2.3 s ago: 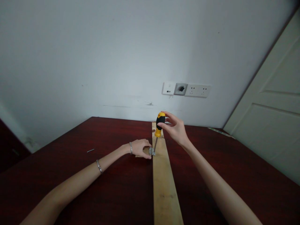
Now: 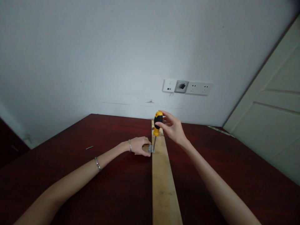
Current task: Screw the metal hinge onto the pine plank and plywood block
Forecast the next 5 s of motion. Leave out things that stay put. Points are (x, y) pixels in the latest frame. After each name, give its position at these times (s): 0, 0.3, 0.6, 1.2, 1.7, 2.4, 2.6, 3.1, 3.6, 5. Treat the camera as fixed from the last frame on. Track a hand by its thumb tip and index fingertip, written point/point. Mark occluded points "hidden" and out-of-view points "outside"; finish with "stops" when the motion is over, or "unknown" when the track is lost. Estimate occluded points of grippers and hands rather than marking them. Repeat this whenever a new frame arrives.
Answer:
right hand: (156, 124)/(158, 111) (157, 124)/(158, 112) (156, 127)/(157, 113) (158, 127)/(153, 114) (159, 127)/(153, 114) (156, 128)/(153, 119) (158, 126)/(152, 115) stops

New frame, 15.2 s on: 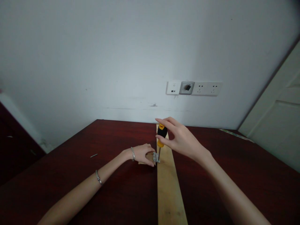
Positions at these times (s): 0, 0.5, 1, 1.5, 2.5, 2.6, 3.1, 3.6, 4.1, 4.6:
yellow and black screwdriver: (161, 139) (162, 139) (162, 139) (162, 139) (177, 130) (177, 130) stops
left hand: (153, 168)/(156, 154) (153, 168)/(156, 154) (154, 168)/(156, 154) (153, 168)/(156, 153) (159, 163)/(158, 160) (159, 163)/(158, 160) stops
right hand: (160, 136)/(155, 120) (160, 135)/(155, 122) (162, 135)/(156, 121) (162, 135)/(158, 119) (179, 125)/(176, 110) (178, 125)/(175, 111) (177, 127)/(173, 113) stops

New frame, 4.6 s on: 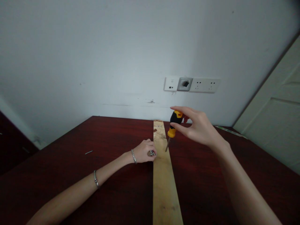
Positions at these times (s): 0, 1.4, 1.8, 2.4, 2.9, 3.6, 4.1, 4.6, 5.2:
yellow and black screwdriver: (173, 128) (174, 130) (174, 130) (173, 131) (168, 129) (161, 134) (161, 134) (161, 137) (161, 138)
silver screw: hidden hidden hidden hidden hidden hidden (152, 149) (99, 145) hidden
left hand: (155, 157)/(155, 156) (155, 154)/(154, 155) (156, 157)/(155, 156) (156, 161)/(155, 158) (152, 160)/(151, 157) (154, 156)/(153, 156) (150, 149)/(151, 147) (100, 144)/(101, 143) (78, 155)/(79, 155)
right hand: (174, 124)/(170, 109) (175, 124)/(171, 109) (174, 125)/(170, 110) (174, 126)/(169, 111) (169, 125)/(166, 111) (162, 130)/(158, 116) (161, 131)/(157, 117) (160, 133)/(157, 118) (161, 134)/(158, 120)

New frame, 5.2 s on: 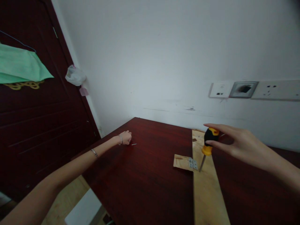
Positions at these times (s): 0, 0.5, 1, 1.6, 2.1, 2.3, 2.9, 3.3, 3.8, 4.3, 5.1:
yellow and black screwdriver: (208, 146) (210, 146) (214, 142) (211, 143) (216, 146) (216, 145) (210, 142) (210, 138) (228, 118) (217, 122) (211, 125)
plywood block with metal hinge: (184, 162) (184, 162) (184, 162) (184, 162) (183, 154) (183, 148) (180, 136) (179, 141) (183, 151) (186, 155) (186, 156)
right hand: (208, 141)/(204, 127) (210, 141)/(205, 126) (214, 138)/(209, 122) (210, 139)/(206, 122) (213, 141)/(209, 127) (213, 140)/(210, 123) (206, 139)/(212, 120) (208, 136)/(211, 119) (227, 114)/(253, 93) (216, 118)/(234, 96) (209, 123)/(223, 103)

